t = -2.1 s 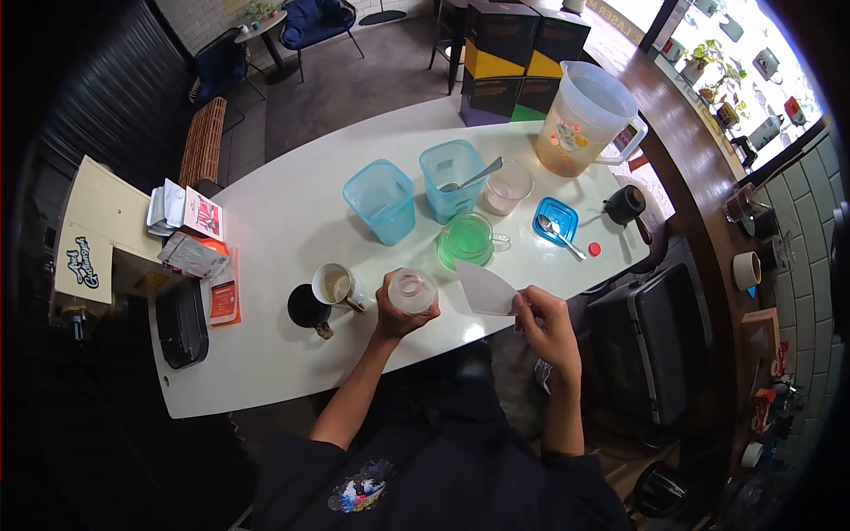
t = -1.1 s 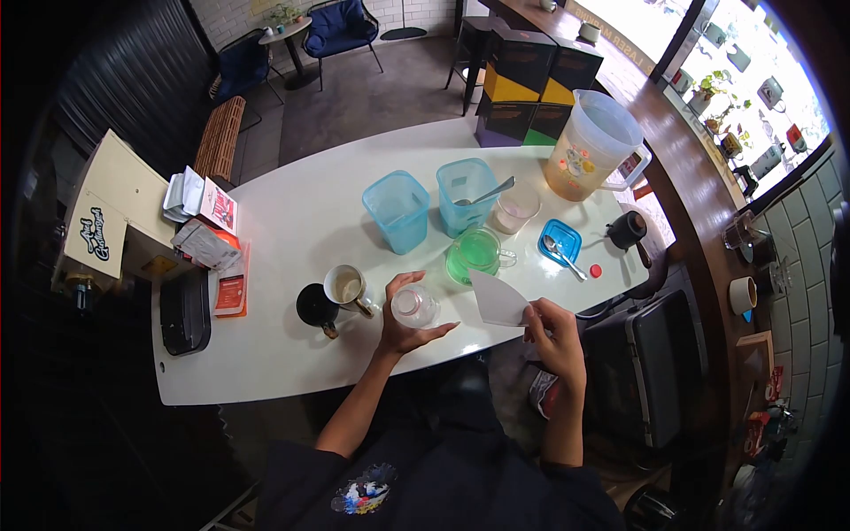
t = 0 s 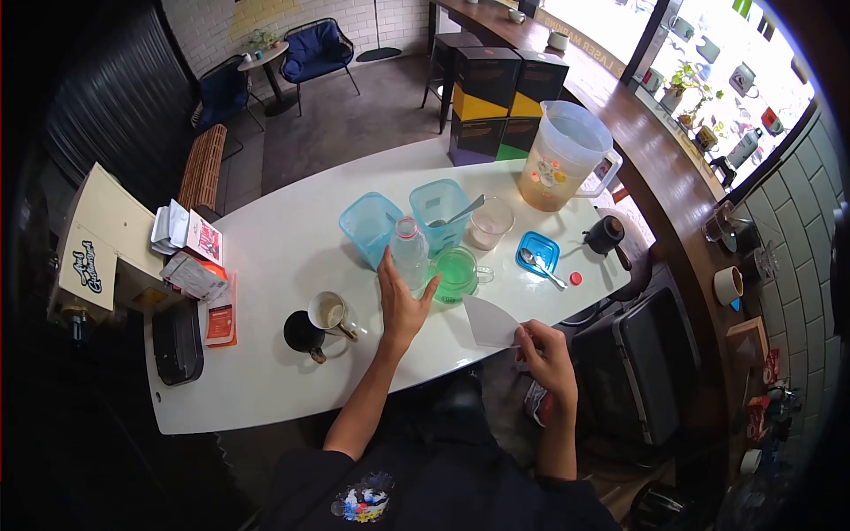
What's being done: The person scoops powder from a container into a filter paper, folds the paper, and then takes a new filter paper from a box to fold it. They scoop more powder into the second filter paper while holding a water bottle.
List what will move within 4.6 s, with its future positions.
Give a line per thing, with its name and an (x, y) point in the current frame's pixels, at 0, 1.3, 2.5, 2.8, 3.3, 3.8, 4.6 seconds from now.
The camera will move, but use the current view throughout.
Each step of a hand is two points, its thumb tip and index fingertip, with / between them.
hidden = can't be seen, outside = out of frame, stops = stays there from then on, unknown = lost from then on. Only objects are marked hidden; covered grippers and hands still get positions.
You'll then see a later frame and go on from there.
clear plastic bottle: (409, 252) (422, 267) (412, 258) (417, 244) stops
white filter paper: (490, 324) (489, 323) (491, 326) (491, 325) (491, 325) (464, 321) (438, 325)
left hand: (440, 279)/(389, 248) (438, 286)/(407, 256) (432, 274)/(397, 245) (438, 268)/(397, 245) (432, 278)/(392, 251) (458, 341)/(436, 305) (431, 332)/(413, 306)
right hand: (518, 332)/(516, 339) (518, 328)/(516, 338) (521, 331)/(517, 341) (520, 331)/(518, 342) (521, 330)/(519, 342) (489, 333)/(482, 341) (474, 347)/(468, 351)

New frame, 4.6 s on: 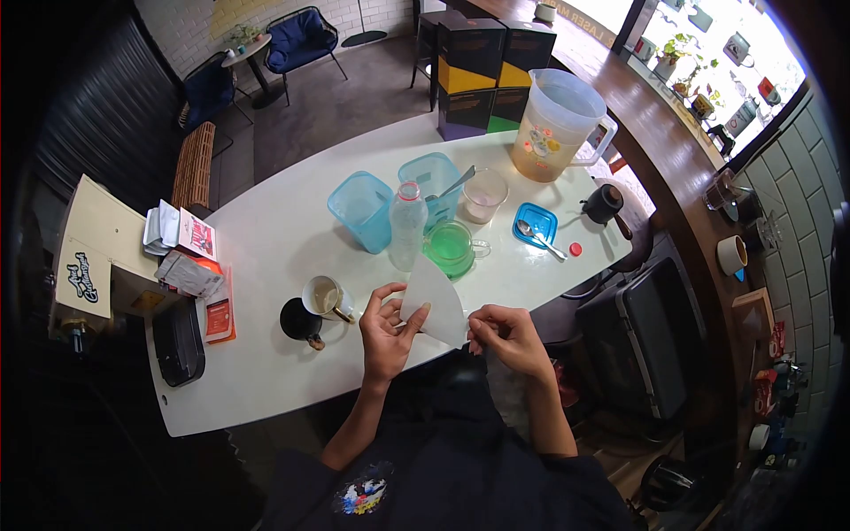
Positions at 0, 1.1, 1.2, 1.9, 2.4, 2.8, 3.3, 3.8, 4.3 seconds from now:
white filter paper: (434, 303) (433, 302) (434, 303) (466, 310) (487, 320) (474, 317) (460, 328) (456, 315) (451, 313)
left hand: (427, 310)/(407, 285) (435, 322)/(411, 285) (435, 322)/(411, 284) (460, 317)/(453, 282) (480, 330)/(470, 280) (457, 307)/(460, 297) (442, 300)/(447, 304) (431, 301)/(438, 299) (424, 298)/(435, 296)
right hand: (472, 323)/(467, 328) (456, 330)/(457, 332) (458, 329)/(458, 331) (476, 333)/(465, 321) (482, 315)/(482, 298) (461, 321)/(469, 303) (461, 323)/(466, 296) (463, 318)/(482, 290) (454, 333)/(450, 309)

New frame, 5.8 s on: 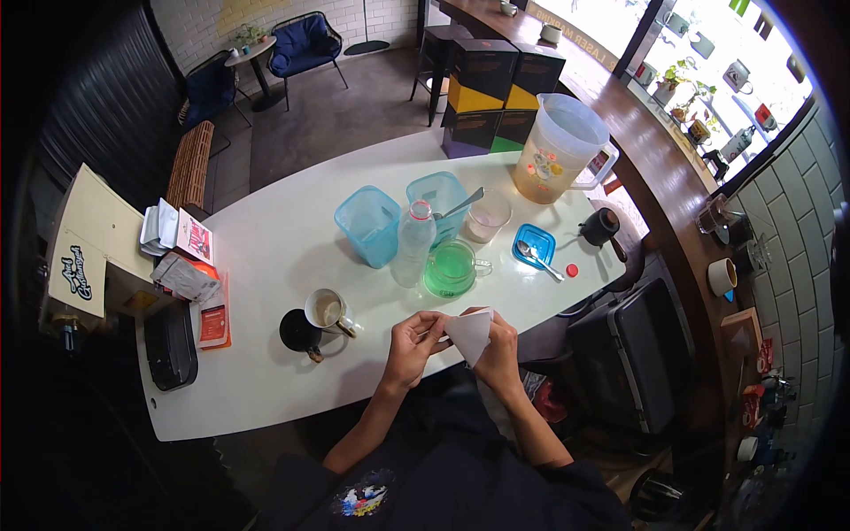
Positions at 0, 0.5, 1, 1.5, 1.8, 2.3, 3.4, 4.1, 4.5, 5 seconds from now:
white filter paper: (469, 335) (457, 342) (449, 327) (449, 329) (444, 330) (437, 333) (403, 302) (418, 319) (417, 318) (409, 319)
long metal spoon: (460, 206) (460, 206) (460, 206) (460, 206) (460, 206) (460, 206) (460, 206) (438, 189) (434, 188) (448, 172)
left hand: (440, 318)/(447, 319) (439, 318)/(440, 317) (424, 314)/(421, 307) (428, 316)/(414, 307) (427, 319)/(426, 318) (415, 318)/(417, 319) (417, 312)/(411, 293) (427, 337)/(414, 300) (429, 344)/(420, 310) (433, 342)/(404, 300)
right hand: (460, 339)/(456, 322) (464, 348)/(468, 344) (462, 331)/(475, 310) (448, 330)/(465, 306) (445, 332)/(461, 308) (436, 334)/(454, 310) (498, 213)/(503, 201) (451, 177)/(455, 176) (444, 182)/(442, 182) (483, 163)/(477, 165)

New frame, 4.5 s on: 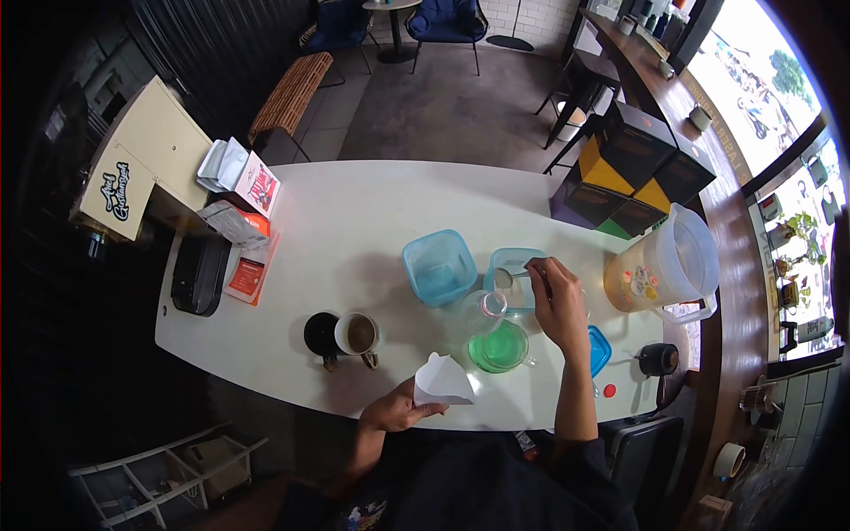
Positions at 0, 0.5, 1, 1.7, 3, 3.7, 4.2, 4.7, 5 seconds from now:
white filter paper: (442, 382) (434, 379) (432, 371) (432, 353) (418, 337) (418, 333) (417, 332) (414, 346) (415, 349)
long metal spoon: (522, 273) (545, 272) (487, 249) (451, 257) (470, 245) (477, 246) (479, 242) (448, 313) (432, 343)
left hand: (441, 412)/(449, 376) (445, 412)/(439, 357) (444, 393)/(436, 360) (447, 362)/(419, 341) (433, 351)/(424, 325) (435, 345)/(425, 317) (437, 345)/(427, 317) (436, 356)/(428, 319) (435, 359)/(422, 326)
right hand: (536, 270)/(534, 267) (586, 278)/(579, 275) (533, 228)/(523, 231) (461, 241)/(460, 241) (512, 212)/(501, 222) (518, 214)/(509, 226) (529, 208)/(517, 218) (491, 272)/(480, 282) (459, 332)/(452, 324)

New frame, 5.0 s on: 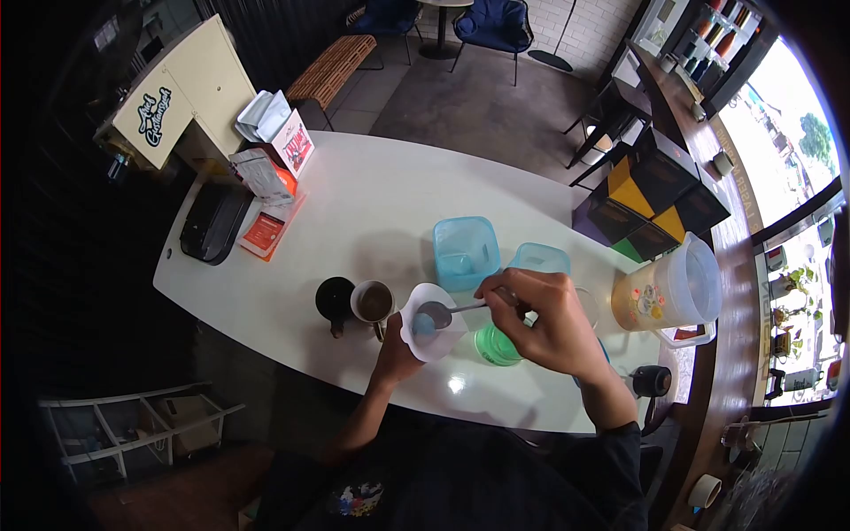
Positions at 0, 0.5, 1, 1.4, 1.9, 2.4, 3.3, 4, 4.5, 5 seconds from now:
white filter paper: (430, 325) (428, 331) (427, 341) (424, 338) (421, 325) (432, 325) (433, 324) (444, 331) (444, 345) (441, 349)
long metal spoon: (467, 308) (461, 329) (456, 337) (478, 329) (626, 267) (551, 277) (573, 282) (610, 295) (529, 354) (486, 367)
left hand: (448, 339)/(441, 304) (448, 342)/(428, 307) (443, 339)/(433, 316) (442, 339)/(429, 315) (439, 334)/(428, 315) (451, 341)/(437, 315) (453, 340)/(442, 315) (461, 352)/(453, 326) (459, 364)/(451, 334) (449, 369)/(441, 344)
right hand: (494, 302)/(488, 294) (485, 332)/(482, 329) (467, 340)/(467, 333) (513, 339)/(513, 329) (685, 278)/(668, 274) (566, 274)/(562, 272) (610, 279)/(597, 283) (671, 305)/(655, 303) (588, 340)/(571, 346) (526, 379)/(516, 372)

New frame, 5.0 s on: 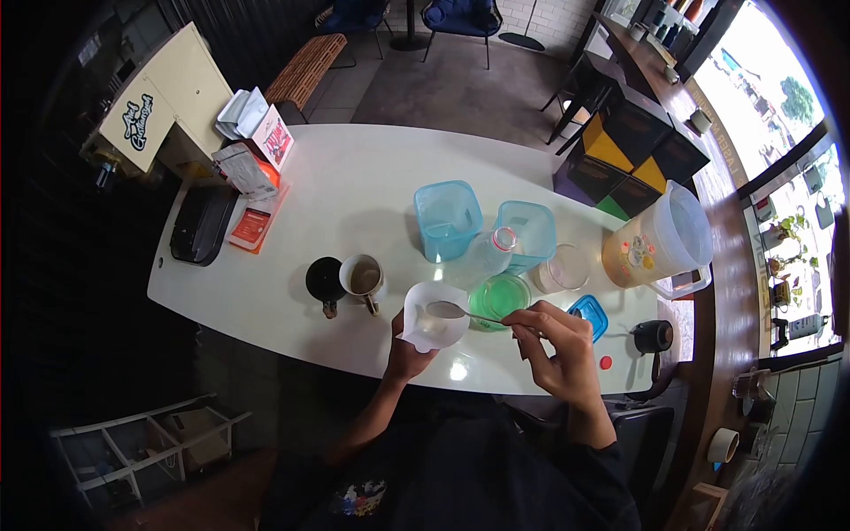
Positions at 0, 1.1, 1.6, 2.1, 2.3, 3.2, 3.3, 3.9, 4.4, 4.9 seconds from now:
white filter paper: (434, 317) (429, 321) (427, 316) (417, 308) (418, 308) (423, 296) (422, 295) (423, 286) stops
long metal spoon: (478, 317) (558, 240) (544, 233) (572, 214) (544, 192) (460, 200) (458, 198) (456, 212) (477, 201) (490, 192)
left hand: (445, 337)/(434, 312) (439, 326)/(429, 305) (443, 325)/(434, 303) (431, 319)/(421, 304) (428, 323)/(423, 306) (434, 307)/(424, 282) (435, 307)/(425, 282) (439, 294)/(425, 272) (436, 303)/(426, 278) (440, 302)/(426, 271)
right hand: (521, 326)/(510, 319) (592, 238)/(583, 238) (568, 227)/(565, 228) (615, 221)/(603, 222) (599, 190)/(584, 190) (470, 190)/(469, 192) (468, 188)/(465, 189) (469, 199)/(468, 202) (507, 176)/(499, 187) (532, 168)/(520, 179)

